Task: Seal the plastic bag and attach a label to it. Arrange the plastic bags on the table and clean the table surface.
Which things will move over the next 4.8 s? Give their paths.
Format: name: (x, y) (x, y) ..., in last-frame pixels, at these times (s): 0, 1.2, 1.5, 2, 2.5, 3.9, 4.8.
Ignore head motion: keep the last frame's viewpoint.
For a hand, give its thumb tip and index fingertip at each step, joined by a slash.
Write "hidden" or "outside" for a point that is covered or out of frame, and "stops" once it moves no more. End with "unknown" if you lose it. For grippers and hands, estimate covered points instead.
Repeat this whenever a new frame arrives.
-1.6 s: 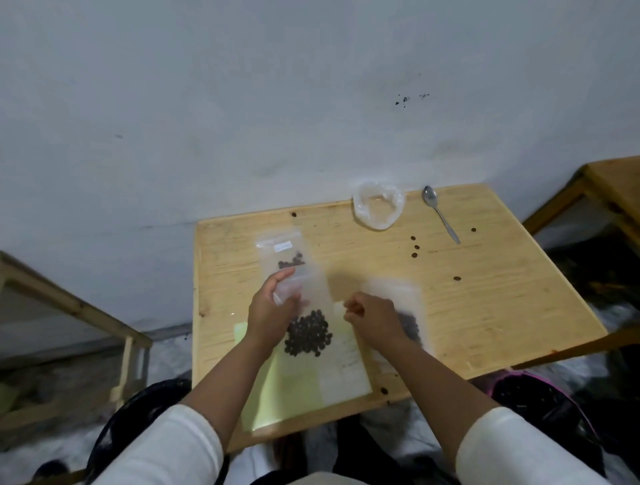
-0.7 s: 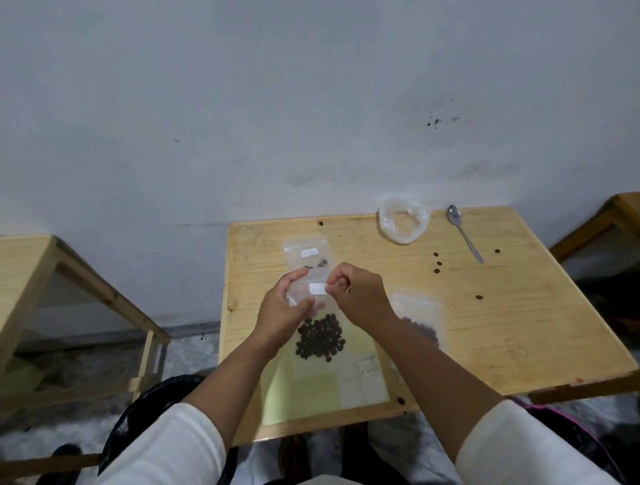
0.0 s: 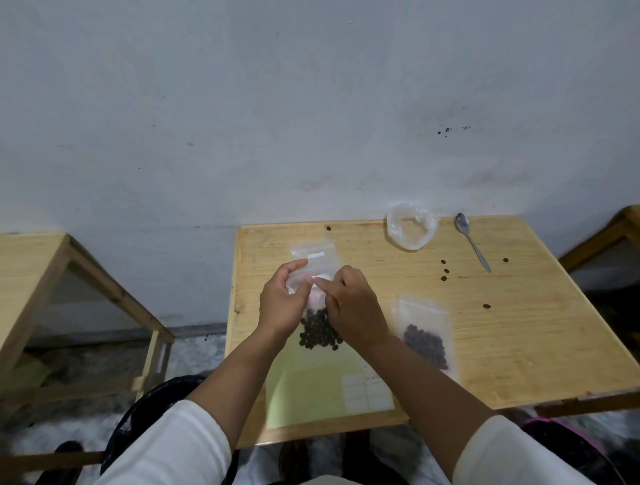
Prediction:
clear pouch of coffee beans: (319, 322) (329, 255) (325, 257) (331, 255) (326, 260) stops
clear pouch of coffee beans: (425, 341) (425, 341) (425, 341) (425, 341) (408, 350) (331, 330) (335, 311)
small white label: (321, 279) (323, 243) (318, 248) (318, 248) (320, 250) (320, 250) hidden
left hand: (310, 276)/(309, 260) (318, 276)/(301, 256) (315, 279)/(299, 262) (325, 280)/(316, 265) (402, 325)/(396, 310) (326, 306)/(327, 284) (333, 272)/(330, 255)
right hand: (335, 292)/(319, 280) (344, 271)/(354, 252) (336, 278)/(338, 264) (342, 287)/(345, 284) (437, 329)/(443, 315) (379, 355)/(376, 350) (347, 269)/(349, 267)

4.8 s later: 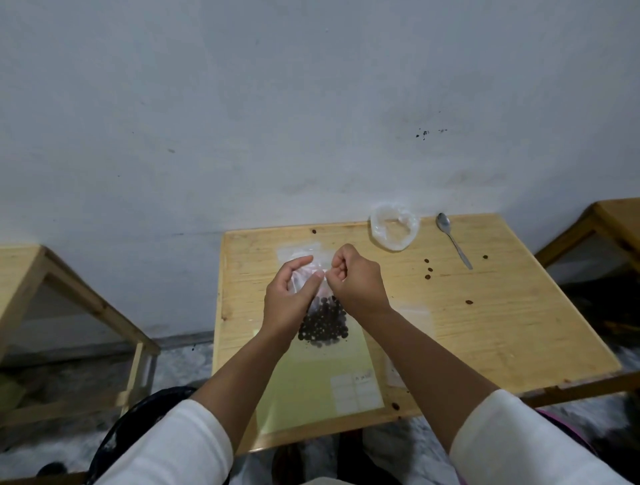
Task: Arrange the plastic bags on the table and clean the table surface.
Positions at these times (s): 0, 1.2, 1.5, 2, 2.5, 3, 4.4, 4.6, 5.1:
clear pouch of coffee beans: (323, 313) (311, 267) (314, 259) (309, 261) stops
clear pouch of coffee beans: (416, 322) (416, 322) (416, 322) (416, 322) (416, 322) (402, 349) (324, 330) (334, 324) (333, 312)
small white label: (321, 273) (299, 244) (305, 242) (300, 253) (303, 254) (303, 254) (303, 254) (303, 254) hidden
small white label: hidden hidden hidden hidden hidden hidden (360, 314) (339, 286) (333, 280)
left hand: (319, 274)/(315, 257) (285, 245)/(286, 232) (299, 263)/(287, 249) (305, 288)/(299, 272) (341, 288)/(340, 272) (398, 332)/(394, 315) (315, 299)/(313, 274) (322, 291)/(324, 265) (327, 269)/(324, 250)
right hand: (333, 271)/(335, 269) (327, 279)/(323, 255) (332, 268)/(330, 252) (321, 277)/(318, 272) (362, 305)/(362, 291) (415, 340)/(420, 327) (370, 316)/(371, 312) (351, 286)/(351, 281) (342, 274)/(338, 273)

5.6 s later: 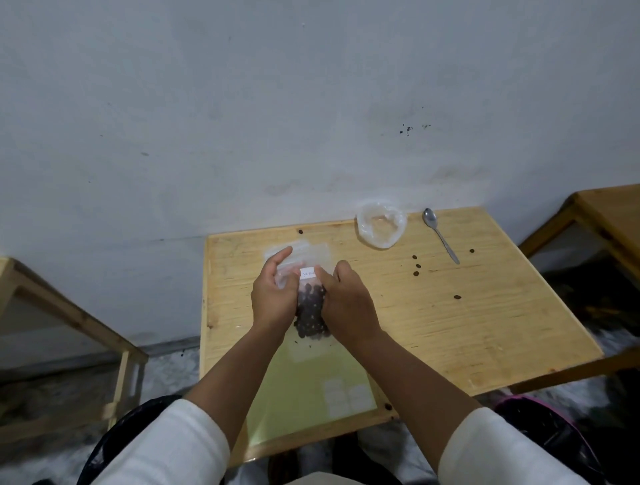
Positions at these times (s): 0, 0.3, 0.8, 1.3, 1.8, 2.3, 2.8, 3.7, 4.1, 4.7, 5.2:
clear pouch of coffee beans: (311, 303) (306, 303) (297, 275) stops
small white label: (308, 272) (308, 273) (289, 248) (293, 254) stops
loose coffee bean: (388, 407) (388, 407) (388, 407) (388, 407) (388, 407) (388, 407) (386, 399) (381, 385) hidden hidden hidden
left hand: (294, 270)/(292, 245) (293, 269)/(291, 245) (280, 255)/(267, 237) (292, 275)/(287, 273) (304, 282)/(298, 277) (353, 351)/(351, 337) (353, 358)/(347, 336) (353, 358)/(346, 333) (353, 357)/(347, 332) (355, 344)/(348, 325) (363, 294)/(345, 280)
right hand: (326, 283)/(319, 273) (313, 288)/(308, 273) (315, 271)/(312, 253) (312, 271)/(311, 265) (318, 285)/(318, 281) (378, 351)/(377, 336) (387, 410)/(390, 392) (382, 384)/(379, 384) (383, 373)/(381, 377) (390, 335)/(386, 336) (363, 261)/(360, 262)

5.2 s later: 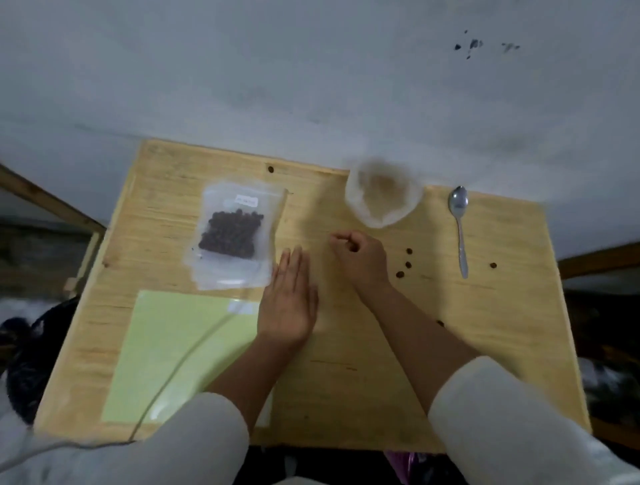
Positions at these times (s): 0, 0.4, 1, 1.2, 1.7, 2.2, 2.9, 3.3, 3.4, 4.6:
left hand: (315, 282)/(304, 253) (312, 279)/(297, 250) (312, 277)/(297, 248) (311, 277)/(296, 247) (312, 277)/(297, 248) (309, 278)/(295, 249) (352, 297)/(341, 258) (371, 296)/(361, 261) (375, 298)/(362, 263) (382, 285)/(364, 251)
right hand: (331, 238)/(328, 237) (293, 185)/(295, 179) (272, 172)/(268, 162) (269, 173)/(266, 166) (286, 173)/(287, 177) (304, 173)/(300, 181) (425, 286)/(426, 282) (437, 311)/(440, 308) (434, 317)/(436, 318) (399, 272)/(400, 273)

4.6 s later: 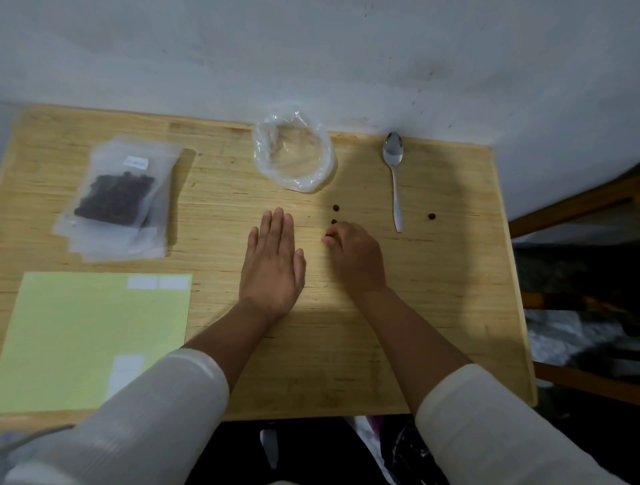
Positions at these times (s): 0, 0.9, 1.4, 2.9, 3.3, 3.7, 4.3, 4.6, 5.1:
left hand: (299, 249)/(284, 214) (300, 240)/(286, 205) (300, 240)/(286, 205) (319, 237)/(306, 204) (319, 237)/(307, 202) (335, 241)/(324, 205) (378, 245)/(372, 214) stops
right hand: (324, 235)/(329, 236) (347, 218)/(338, 223) (335, 222)/(334, 215) (335, 209)/(335, 201) (339, 208)/(339, 208) (387, 219)/(383, 220) (440, 215)/(442, 210) (430, 214)/(432, 208) (438, 215)/(434, 218)

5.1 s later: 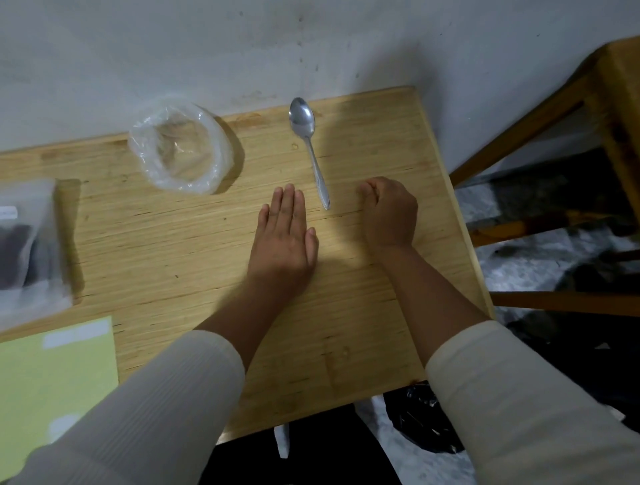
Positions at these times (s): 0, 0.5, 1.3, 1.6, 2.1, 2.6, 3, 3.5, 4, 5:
open plastic bag with rolled rim: (181, 146) (181, 146) (181, 146) (181, 146) (181, 146) (181, 146) (181, 146) (181, 146) (183, 145) (535, 317)
left hand: (309, 229)/(295, 193) (308, 230)/(296, 196) (379, 313)/(384, 268) (457, 374)/(463, 331) (475, 364)/(492, 332) (490, 365)/(511, 332) (458, 291)/(475, 243) (198, 260)/(193, 225) (170, 245)/(162, 214) (419, 339)/(419, 299)
right hand: (365, 180)/(365, 183) (363, 181)/(365, 186) (426, 289)/(421, 286) (506, 391)/(490, 385) (526, 444)/(519, 428) (529, 412)/(561, 402) (508, 326)/(526, 302) (246, 236)/(255, 205) (203, 185)/(206, 169) (498, 360)/(511, 356)

